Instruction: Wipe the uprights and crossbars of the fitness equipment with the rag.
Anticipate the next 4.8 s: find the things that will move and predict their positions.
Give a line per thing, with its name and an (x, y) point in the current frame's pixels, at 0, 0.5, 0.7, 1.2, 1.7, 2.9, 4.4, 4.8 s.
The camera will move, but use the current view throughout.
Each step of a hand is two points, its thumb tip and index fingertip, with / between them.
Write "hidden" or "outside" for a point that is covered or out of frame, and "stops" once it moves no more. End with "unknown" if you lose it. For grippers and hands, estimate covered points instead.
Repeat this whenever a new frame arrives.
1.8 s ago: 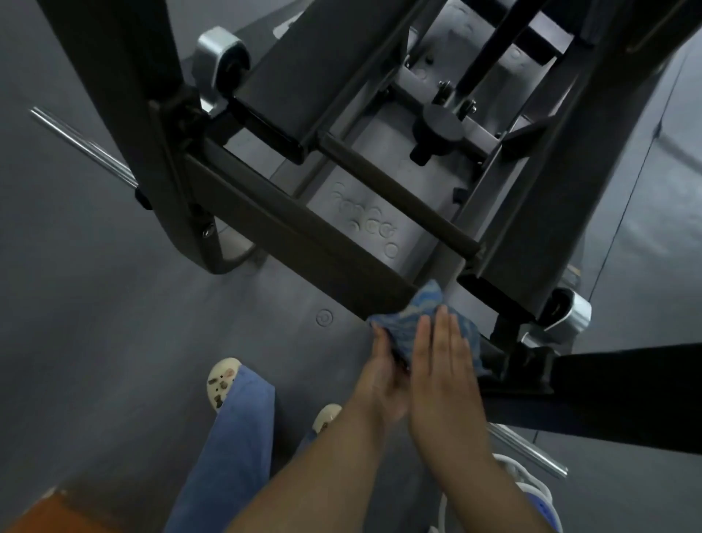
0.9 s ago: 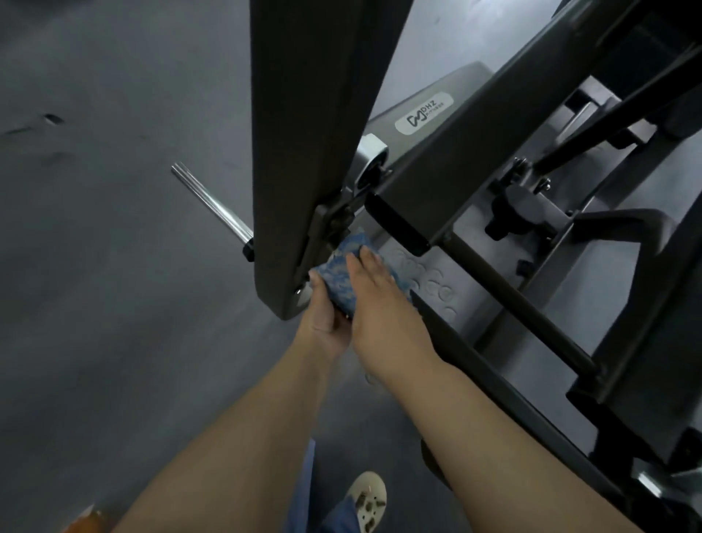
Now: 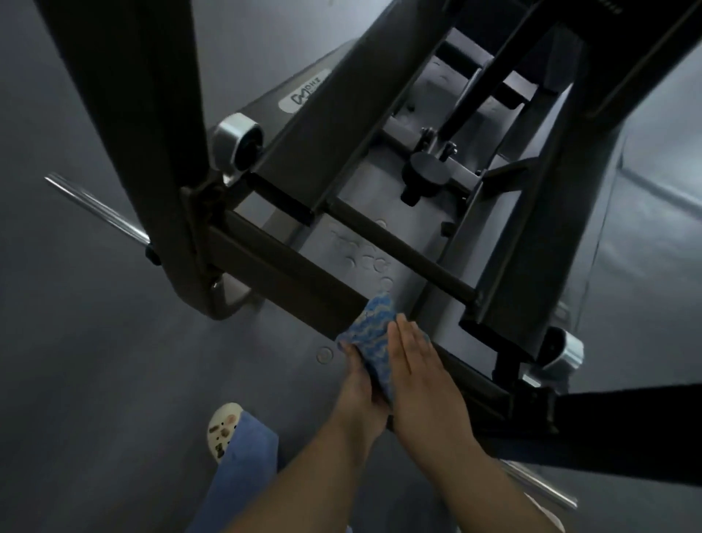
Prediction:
blue patterned rag: (374, 333) (452, 381) (458, 385) (438, 375) (466, 379) (473, 389) (475, 405) (470, 379)
left hand: (349, 341)/(390, 337) (419, 384)/(455, 385) (422, 382)/(459, 390) (419, 382)/(418, 354) (470, 389)/(481, 350) (439, 414)/(468, 361) (478, 407)/(525, 375) (434, 388)/(492, 368)
right hand: (382, 432)/(395, 336) (463, 424)/(481, 375) (459, 417)/(500, 372) (470, 365)/(467, 335) (453, 425)/(473, 374) (438, 430)/(434, 415) (476, 419)/(478, 395) (450, 400)/(438, 378)

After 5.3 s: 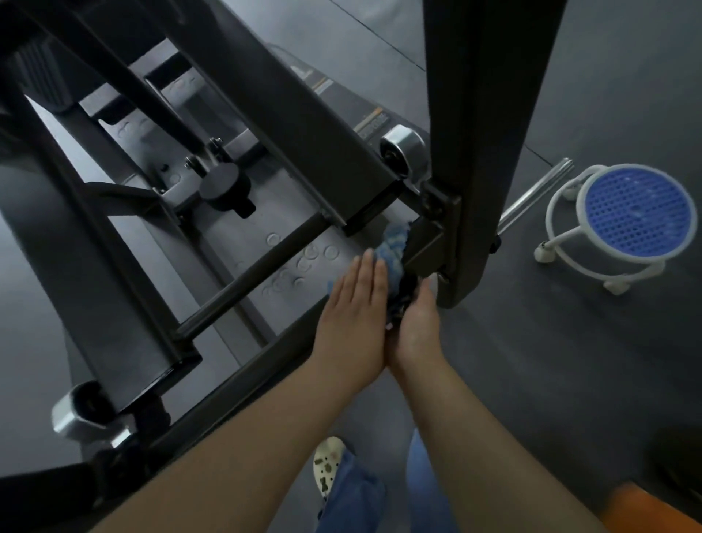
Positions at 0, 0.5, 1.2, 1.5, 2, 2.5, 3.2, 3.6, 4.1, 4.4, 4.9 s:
blue patterned rag: (389, 258) (413, 243) (219, 411) (237, 394) (219, 408) (206, 419) (247, 385) (356, 287) (417, 233) (425, 230) (380, 267)
left hand: (391, 315)/(378, 246) (411, 294)/(400, 225) (223, 507)/(197, 425) (251, 428)/(204, 374) (205, 484)/(203, 434) (197, 497)/(182, 453) (245, 455)/(243, 404) (353, 353)/(361, 291) (426, 295)/(431, 230) (427, 278)/(439, 217) (374, 328)/(368, 258)
right hand: (419, 279)/(386, 270) (430, 265)/(402, 259) (262, 411)/(223, 423) (311, 386)/(268, 392) (279, 411)/(242, 409) (260, 421)/(228, 427) (298, 387)/(256, 403) (390, 307)/(351, 310) (451, 253)/(417, 248) (466, 241)/(429, 237) (395, 291)/(368, 284)

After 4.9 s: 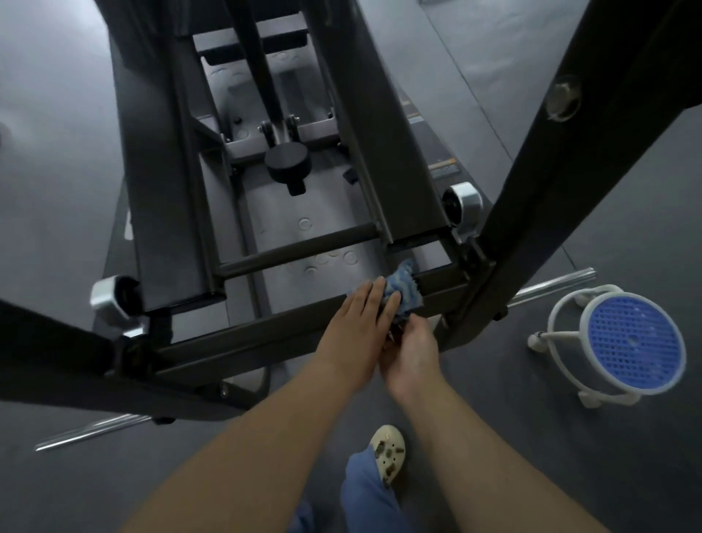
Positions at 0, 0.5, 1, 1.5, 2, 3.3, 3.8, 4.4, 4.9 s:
blue patterned rag: (401, 290) (285, 324) (199, 346) (192, 350) (196, 358) (663, 264) outside outside outside
left hand: (375, 337)/(397, 279) (274, 367)/(277, 318) (183, 397)/(187, 350) (182, 411)/(190, 352) (202, 438)/(236, 389) (460, 160)/outside outside outside outside
right hand: (404, 315)/(384, 299) (292, 345)/(271, 337) (218, 368)/(200, 362) (201, 362)/(188, 371) (221, 375)/(221, 375) unknown

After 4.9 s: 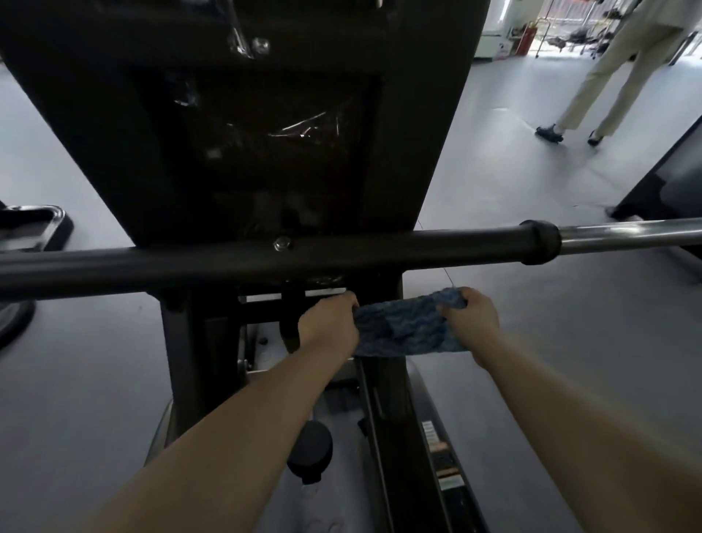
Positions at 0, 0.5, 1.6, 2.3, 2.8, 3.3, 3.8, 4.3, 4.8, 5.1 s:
blue patterned rag: (406, 325) (388, 304) (393, 314) (391, 323) (390, 382) (360, 420) (171, 355) (196, 309) (205, 401) (200, 359)
left hand: (347, 308)/(354, 307) (368, 284)/(356, 285) (377, 295)/(371, 294) (383, 312)/(376, 300) (391, 386)/(374, 358) (350, 432)/(362, 428) (123, 362)/(122, 349) (161, 283)/(179, 278) (185, 369)/(203, 381) (176, 333)/(187, 332)
right hand: (442, 305)/(442, 298) (404, 278)/(414, 277) (406, 294)/(391, 299) (407, 313)/(390, 311) (406, 373)/(396, 370) (370, 423)/(362, 420) (212, 322)/(220, 320) (202, 278)/(209, 280) (218, 378)/(212, 378) (207, 327)/(207, 327)

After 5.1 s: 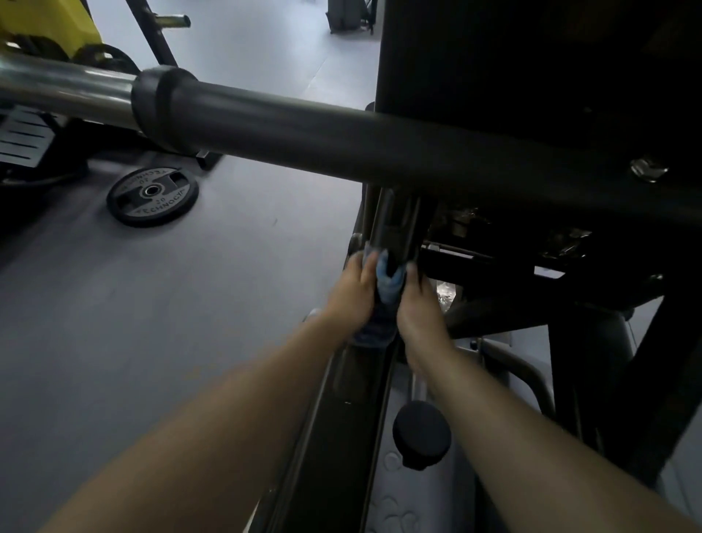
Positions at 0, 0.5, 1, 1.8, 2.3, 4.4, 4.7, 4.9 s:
blue patterned rag: (384, 299) (389, 266) (370, 351) (376, 406) (495, 357) (463, 316) (454, 324) (446, 317)
left hand: (370, 257)/(374, 260) (380, 202)/(390, 218) (361, 327)/(365, 325) (403, 464)/(392, 430) (445, 343)/(443, 341) (493, 318)/(480, 313) (463, 329)/(470, 320) (450, 319)/(458, 321)
right hand: (407, 263)/(396, 263) (419, 225)/(405, 234) (399, 331)/(387, 324) (395, 405)/(390, 391) (541, 357)/(538, 345) (479, 325)/(482, 310) (466, 330)/(471, 318) (463, 322)/(462, 312)

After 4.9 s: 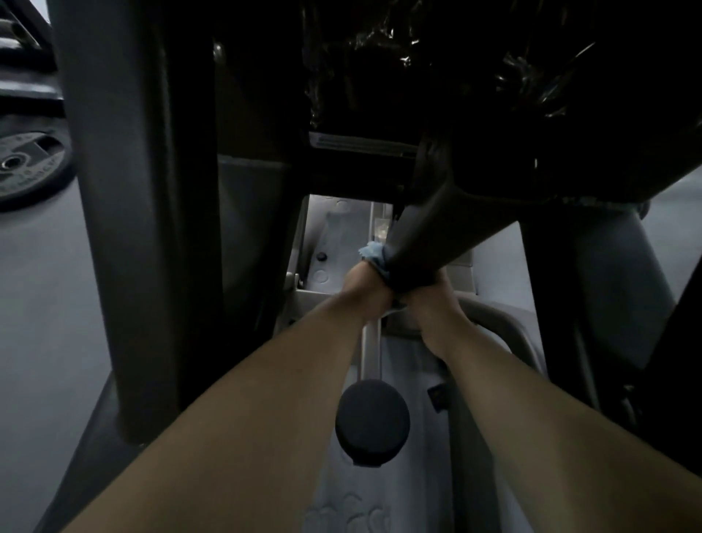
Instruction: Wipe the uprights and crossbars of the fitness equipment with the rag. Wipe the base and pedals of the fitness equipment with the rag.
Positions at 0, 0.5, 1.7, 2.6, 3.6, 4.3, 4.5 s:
blue patterned rag: (376, 262) (402, 267) outside hidden hidden hidden hidden
left hand: (383, 264)/(392, 264) (401, 288)/(409, 283) outside unknown
right hand: (401, 265)/(399, 252) (428, 264)/(425, 241) outside unknown

